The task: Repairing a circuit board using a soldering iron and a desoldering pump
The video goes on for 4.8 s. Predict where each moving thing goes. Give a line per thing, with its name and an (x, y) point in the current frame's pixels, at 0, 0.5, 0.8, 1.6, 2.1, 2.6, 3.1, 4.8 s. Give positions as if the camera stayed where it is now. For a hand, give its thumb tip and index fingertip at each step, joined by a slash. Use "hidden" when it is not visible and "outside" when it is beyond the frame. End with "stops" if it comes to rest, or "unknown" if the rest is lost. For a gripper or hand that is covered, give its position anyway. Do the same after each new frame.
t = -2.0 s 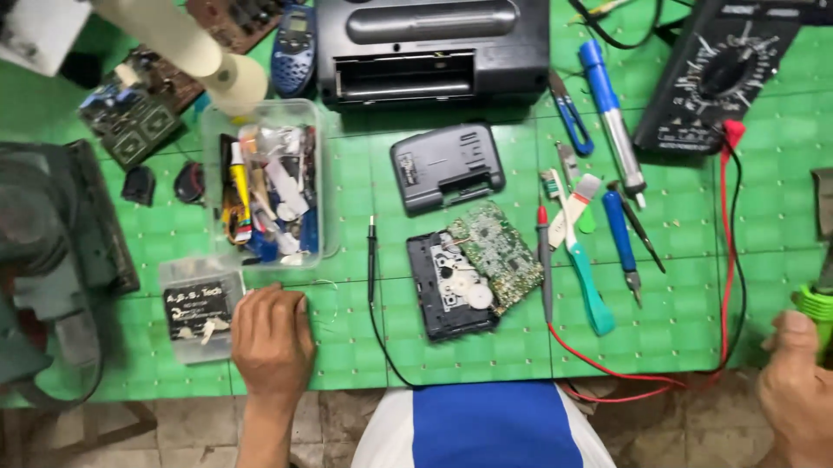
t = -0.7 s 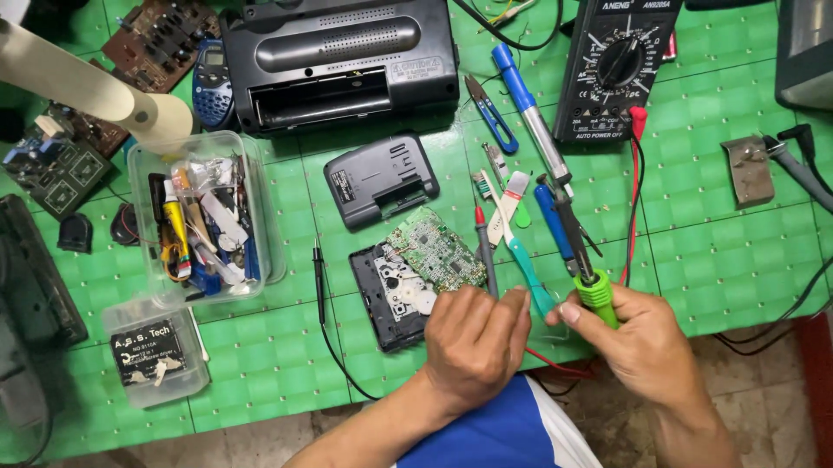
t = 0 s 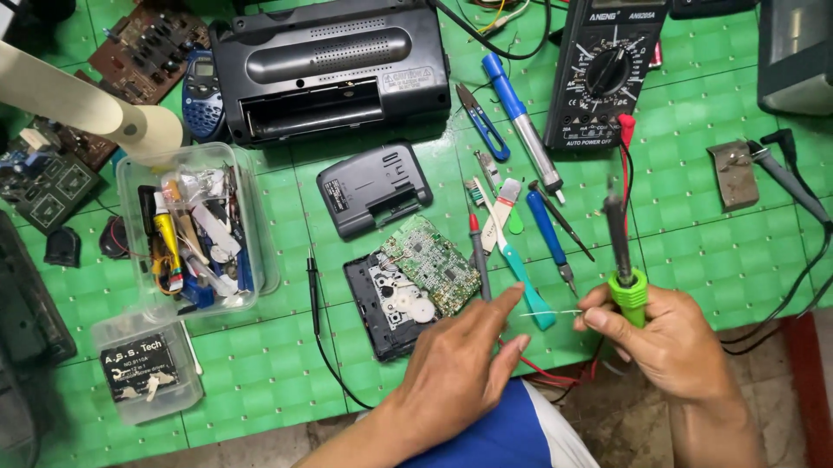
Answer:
green-handled soldering iron: (627, 289) (614, 309) (612, 307) (592, 290) (586, 296) (584, 299) (585, 299) (821, 258)
left hand: (524, 340)/(521, 295) (567, 349)/(565, 347) (546, 344)/(542, 349) (445, 251)/(449, 257) (456, 249)/(458, 257) stops
right hand: (591, 311)/(586, 309) (585, 337)/(578, 335) (582, 333)/(575, 331) (605, 315)/(601, 298) (601, 316)/(585, 299) (601, 318)/(582, 301) (601, 319)/(582, 306) (809, 279)/(816, 276)

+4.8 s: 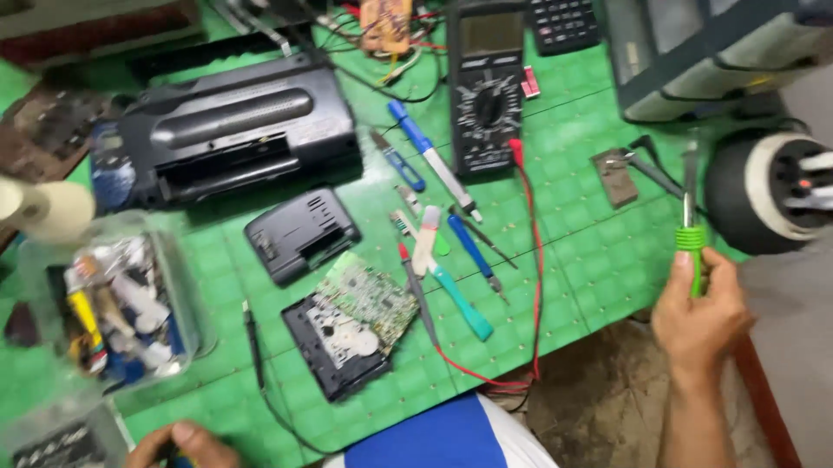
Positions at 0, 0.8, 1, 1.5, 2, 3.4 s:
green-handled soldering iron: (690, 239) (670, 240) (658, 247) (635, 249) (621, 250) (640, 322)
blue and yellow solder wire spool: hidden (200, 431) (191, 446) stops
small green-handled knife: (427, 224) (427, 224) (427, 224) (427, 224) (411, 209) (536, 254)
right hand: (685, 258)/(691, 255) (670, 256)/(684, 253) (656, 261)/(668, 257) (634, 264)/(646, 260) (622, 265)/(634, 261) (656, 337)/(627, 330)

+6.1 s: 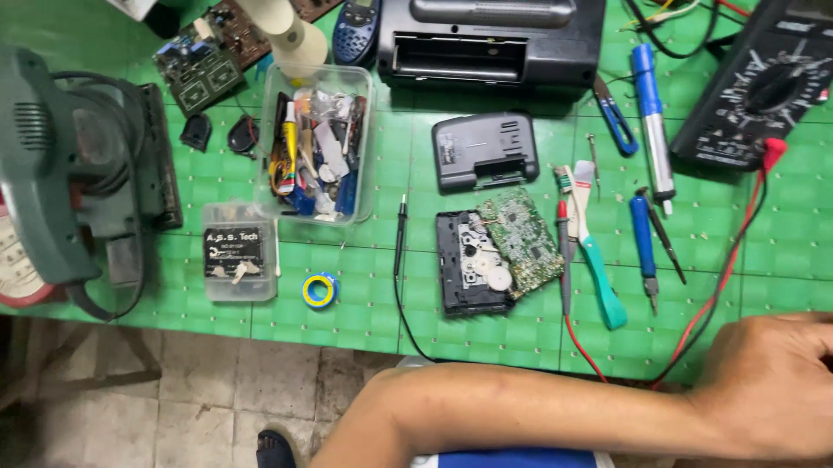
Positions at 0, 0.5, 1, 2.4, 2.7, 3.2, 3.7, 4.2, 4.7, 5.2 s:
green-handled soldering iron: hidden hidden outside outside outside outside (785, 310) (702, 282) (670, 250) (671, 219)
small green-handled knife: hidden (476, 287) (421, 237) (467, 241) (467, 241) (467, 241) (467, 241) hidden hidden hidden
blue and silver desoldering pump: hidden hidden hidden (660, 185) (661, 184) (530, 113) (438, 130) (452, 112) (458, 121) (462, 131)
left hand: outside/(825, 383) (509, 318)/(505, 288) (426, 262)/(412, 259) (661, 123)/(644, 84) (695, 164)/(633, 113) (502, 126)/(553, 143) (408, 112)/(460, 155) (460, 120)/(469, 97) (493, 142)/(478, 105) (480, 144)/(475, 120)

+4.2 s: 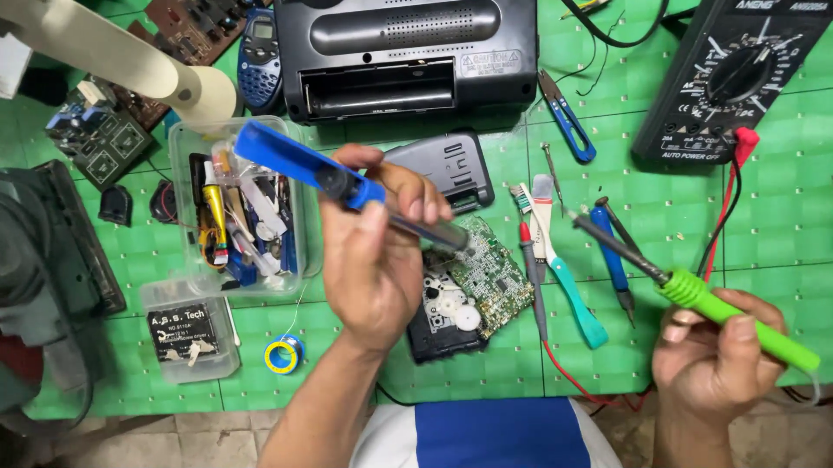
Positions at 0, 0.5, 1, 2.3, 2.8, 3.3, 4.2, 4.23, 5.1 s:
green-handled soldering iron: (685, 289) (647, 255) (644, 222) (621, 237) stops
blue and silver desoldering pump: (358, 192) (374, 188) (379, 202) (376, 221) (381, 218) (383, 217) (385, 217) (385, 217) (393, 223)
left hand: (365, 206)/(378, 164) (416, 212)/(397, 160) (399, 221)/(396, 179) (392, 228)/(390, 212) (397, 226)/(395, 208) (401, 225)/(398, 207) (402, 225)/(401, 207) (403, 225)/(402, 207) (412, 228)/(408, 210)
right hand: (738, 321)/(730, 303) (713, 259)/(683, 256) (707, 212)/(681, 215) (673, 242)/(657, 228) (668, 236)/(653, 226) (667, 230)/(651, 225) stops

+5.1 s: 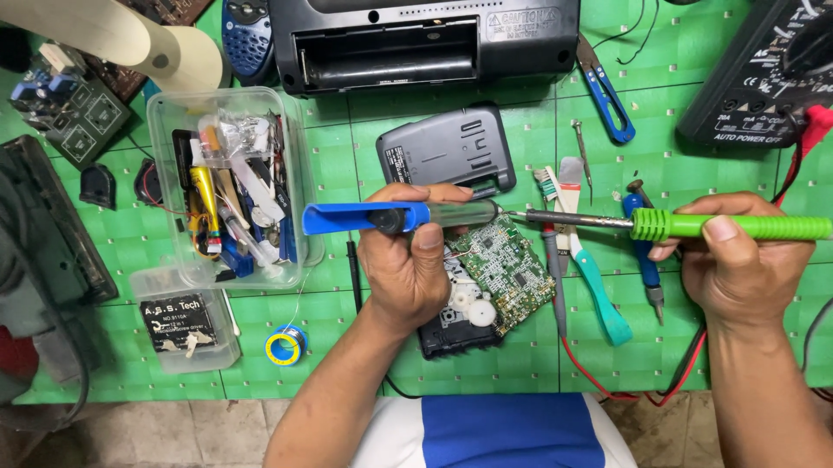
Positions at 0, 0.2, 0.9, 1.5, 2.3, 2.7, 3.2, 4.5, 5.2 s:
green-handled soldering iron: (651, 224) (652, 224) (651, 223) (648, 223) (674, 214) (672, 216) (657, 223) (647, 227) (646, 228)
blue and silver desoldering pump: (406, 217) (406, 216) (417, 215) (423, 214) (279, 239) (275, 207) (345, 185) (396, 176) (396, 178)
left hand: (429, 225)/(423, 201) (428, 227)/(422, 202) (441, 225)/(433, 199) (445, 223)/(435, 201) (146, 322)/(316, 259) (250, 227)/(264, 191) (365, 189)/(361, 145) (420, 179)/(415, 156) (422, 180)/(414, 156)
right hand: (710, 222)/(691, 214) (712, 221)/(690, 214) (710, 221)/(690, 214) (708, 220)/(688, 213) (736, 218)/(714, 208) (733, 220)/(713, 209) (715, 225)/(696, 214) (703, 231)/(685, 217) (701, 237)/(686, 219)

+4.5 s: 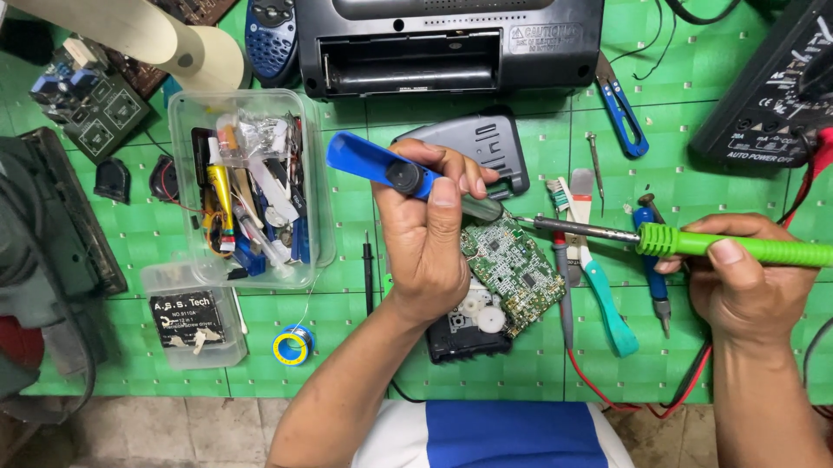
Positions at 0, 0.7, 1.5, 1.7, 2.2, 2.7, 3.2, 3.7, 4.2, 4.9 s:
green-handled soldering iron: (657, 239) (656, 240) (654, 240) (654, 241) (653, 240) (652, 240) (651, 240) (698, 234) (698, 232) (668, 242)
blue and silver desoldering pump: (420, 181) (421, 182) (422, 183) (423, 182) (429, 183) (433, 184) (433, 181) (261, 253) (251, 222) (356, 205)
left hand: (445, 185)/(439, 162) (446, 186)/(438, 161) (448, 187)/(440, 164) (450, 187)/(442, 165) (454, 188)/(449, 165) (459, 188)/(454, 165) (459, 184)/(457, 165) (140, 361)/(303, 268) (247, 240)/(234, 194) (393, 204)/(361, 157)
right hand: (714, 245)/(696, 230) (712, 250)/(696, 233) (710, 252)/(696, 233) (710, 251)/(697, 233) (710, 250)/(695, 232) (710, 251)/(695, 233) (708, 250)/(695, 232) (760, 249)/(737, 228) (756, 250)/(733, 227) (729, 257)/(706, 232)

